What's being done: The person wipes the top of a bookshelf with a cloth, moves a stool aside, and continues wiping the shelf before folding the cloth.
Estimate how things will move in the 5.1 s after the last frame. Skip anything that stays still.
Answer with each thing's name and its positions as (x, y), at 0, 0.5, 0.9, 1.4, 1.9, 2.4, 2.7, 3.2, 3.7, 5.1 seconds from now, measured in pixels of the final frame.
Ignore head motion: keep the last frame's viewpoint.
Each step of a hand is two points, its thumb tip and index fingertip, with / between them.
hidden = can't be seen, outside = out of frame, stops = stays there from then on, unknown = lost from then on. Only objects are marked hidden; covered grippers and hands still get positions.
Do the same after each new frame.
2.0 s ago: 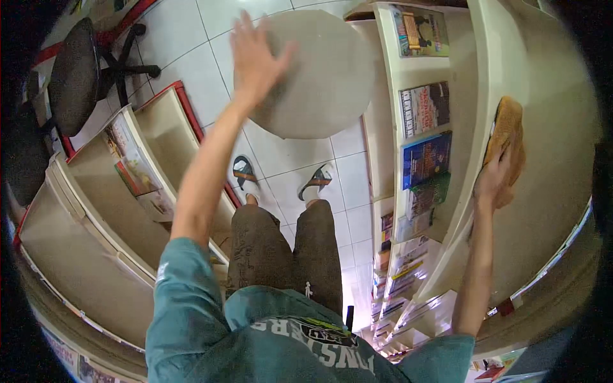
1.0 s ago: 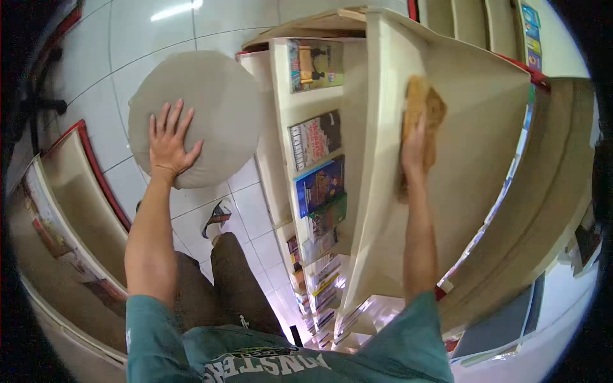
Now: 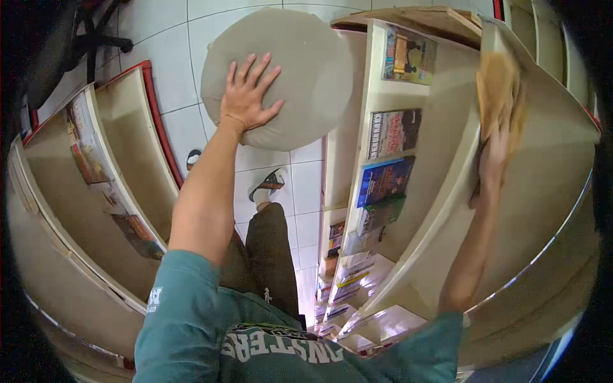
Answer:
tan cleaning cloth: (501, 101) (495, 94) (520, 97) (522, 105) (518, 88) (496, 170) (474, 217) (422, 287) (414, 293) (535, 102)
left hand: (280, 102)/(281, 68) (278, 100)/(280, 65) (279, 100)/(283, 67) (277, 99)/(279, 65) (278, 99)/(282, 66) (286, 102)/(286, 70) (291, 110)/(283, 72) (281, 103)/(274, 71) (282, 102)/(274, 70) (274, 98)/(277, 63)
right hand: (500, 116)/(509, 99) (488, 106)/(505, 93) (499, 63)/(509, 62) (522, 74)/(517, 69) (509, 62)/(515, 55) (508, 123)/(521, 110) (470, 204)/(485, 191) (412, 284)/(417, 279) (395, 294)/(400, 290) (577, 99)/(571, 86)

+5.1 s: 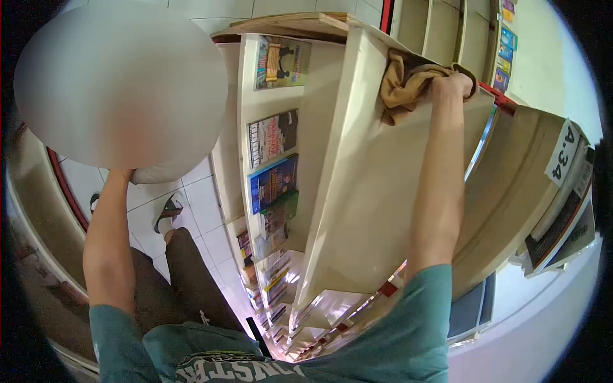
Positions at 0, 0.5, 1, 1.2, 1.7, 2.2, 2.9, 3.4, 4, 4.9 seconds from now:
tan cleaning cloth: (412, 84) (396, 71) (393, 104) (389, 91) (372, 125) (369, 132) (326, 267) (352, 200) (331, 273) (341, 239)
left hand: (156, 133)/(155, 99) (157, 133)/(156, 100) (157, 131)/(156, 99) (159, 131)/(159, 100) (159, 130)/(159, 101) (163, 133)/(160, 102) (161, 129)/(162, 102) (169, 141)/(161, 107) (159, 136)/(158, 108) (162, 140)/(157, 109)
right hand: (463, 74)/(456, 65) (419, 51)/(409, 43) (383, 78)/(381, 74) (373, 69)/(370, 65) (359, 135)/(356, 129) (352, 138)/(355, 132) (333, 253)/(330, 250) (373, 130)/(375, 119) (332, 261)/(334, 257) (333, 236)/(346, 224)

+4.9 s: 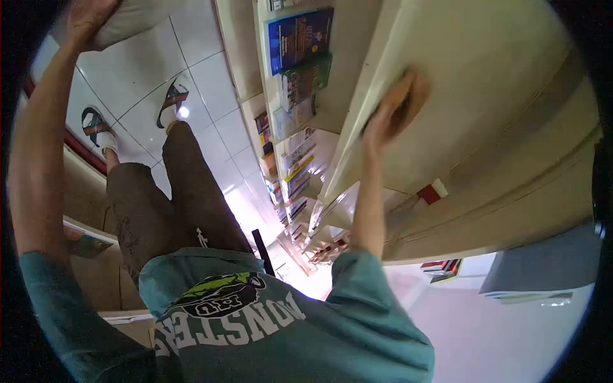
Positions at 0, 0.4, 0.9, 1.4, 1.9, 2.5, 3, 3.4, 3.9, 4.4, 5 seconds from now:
tan cleaning cloth: (404, 99) (385, 119) (381, 123) (378, 128) (374, 133) (355, 170) (420, 75) (371, 161) (363, 165) (371, 150) (369, 158)
right hand: (395, 91)/(412, 80) (392, 106)/(392, 102) unknown

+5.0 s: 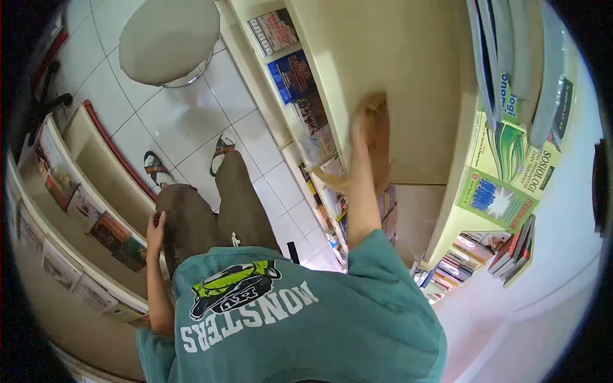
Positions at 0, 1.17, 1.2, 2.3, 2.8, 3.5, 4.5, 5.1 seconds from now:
tan cleaning cloth: (374, 139) (247, 224) (245, 226) (238, 294) (245, 323) (261, 359) (360, 370) outside
left hand: (163, 213)/(159, 211) (225, 240)/(209, 196) (221, 239)/(208, 196) (190, 304)/(189, 271) (212, 326)/(205, 293) (200, 343)/(191, 320) outside outside
right hand: (360, 103)/(367, 102) (282, 220)/(254, 205) (281, 224)/(252, 209) (250, 304)/(253, 272) (250, 335)/(271, 326) (323, 370)/(340, 369) (397, 357)/(403, 362) outside

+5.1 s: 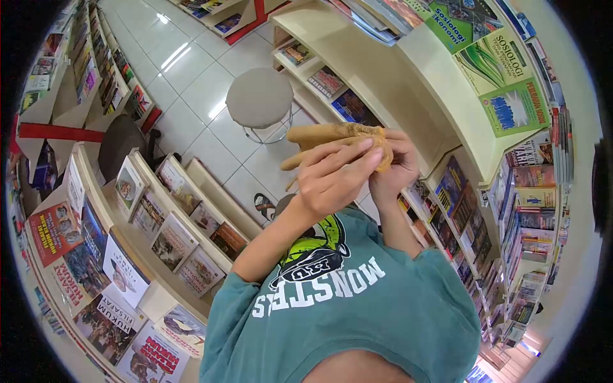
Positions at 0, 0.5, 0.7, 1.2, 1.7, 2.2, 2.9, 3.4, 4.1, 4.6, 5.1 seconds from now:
tan cleaning cloth: (345, 142) (355, 145) (357, 149) (349, 158) (327, 154) (346, 153) (327, 150) (346, 161) (350, 152) (352, 166) (360, 166)
left hand: (369, 162)/(375, 152) (339, 182)/(334, 173) (329, 172)/(324, 166) (357, 183)/(346, 158) (338, 186)/(344, 176) (323, 191)/(310, 185) (345, 176)/(346, 153) (334, 193)/(318, 182) (347, 181)/(342, 163) (344, 205)/(340, 195) (355, 201)/(351, 194)
right hand: (373, 143)/(379, 145) (378, 138)/(386, 140) (375, 143)/(386, 143) (357, 155)/(365, 153) (353, 158)/(358, 160) (359, 149)/(370, 147) (345, 157)/(357, 165) (352, 154)/(365, 152) (343, 157)/(357, 166) (352, 162)/(362, 167) (363, 164)/(371, 170)

